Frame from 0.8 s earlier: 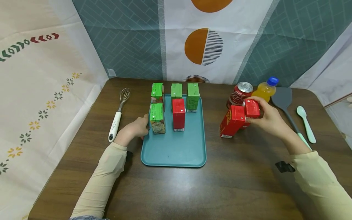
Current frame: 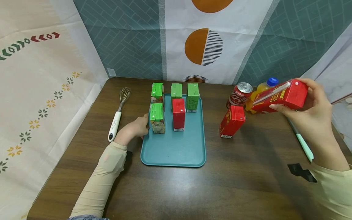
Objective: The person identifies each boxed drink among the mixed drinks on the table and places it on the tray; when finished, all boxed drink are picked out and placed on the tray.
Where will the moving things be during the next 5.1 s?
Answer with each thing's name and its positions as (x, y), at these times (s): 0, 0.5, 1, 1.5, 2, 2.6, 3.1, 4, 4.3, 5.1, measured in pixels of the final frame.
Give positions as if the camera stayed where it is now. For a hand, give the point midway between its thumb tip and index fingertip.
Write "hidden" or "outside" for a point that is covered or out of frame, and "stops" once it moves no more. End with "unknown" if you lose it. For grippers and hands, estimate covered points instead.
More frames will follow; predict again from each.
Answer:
red drink carton: (279, 97) (267, 89) (222, 101) (204, 112) (196, 115) stops
red drink carton: (232, 122) (232, 122) (232, 122) (232, 122) (232, 122) (232, 122) (232, 122) (232, 122) (232, 123) (208, 135)
right hand: (285, 93) (275, 84) (224, 96) (202, 107) (192, 109) (194, 108) (215, 110) (229, 117) (230, 119) (204, 132)

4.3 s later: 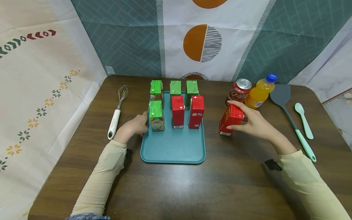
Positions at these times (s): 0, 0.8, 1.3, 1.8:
red drink carton: (231, 120) (206, 132) (176, 136) (159, 141)
right hand: (229, 116) (203, 129) (170, 134) (152, 140)

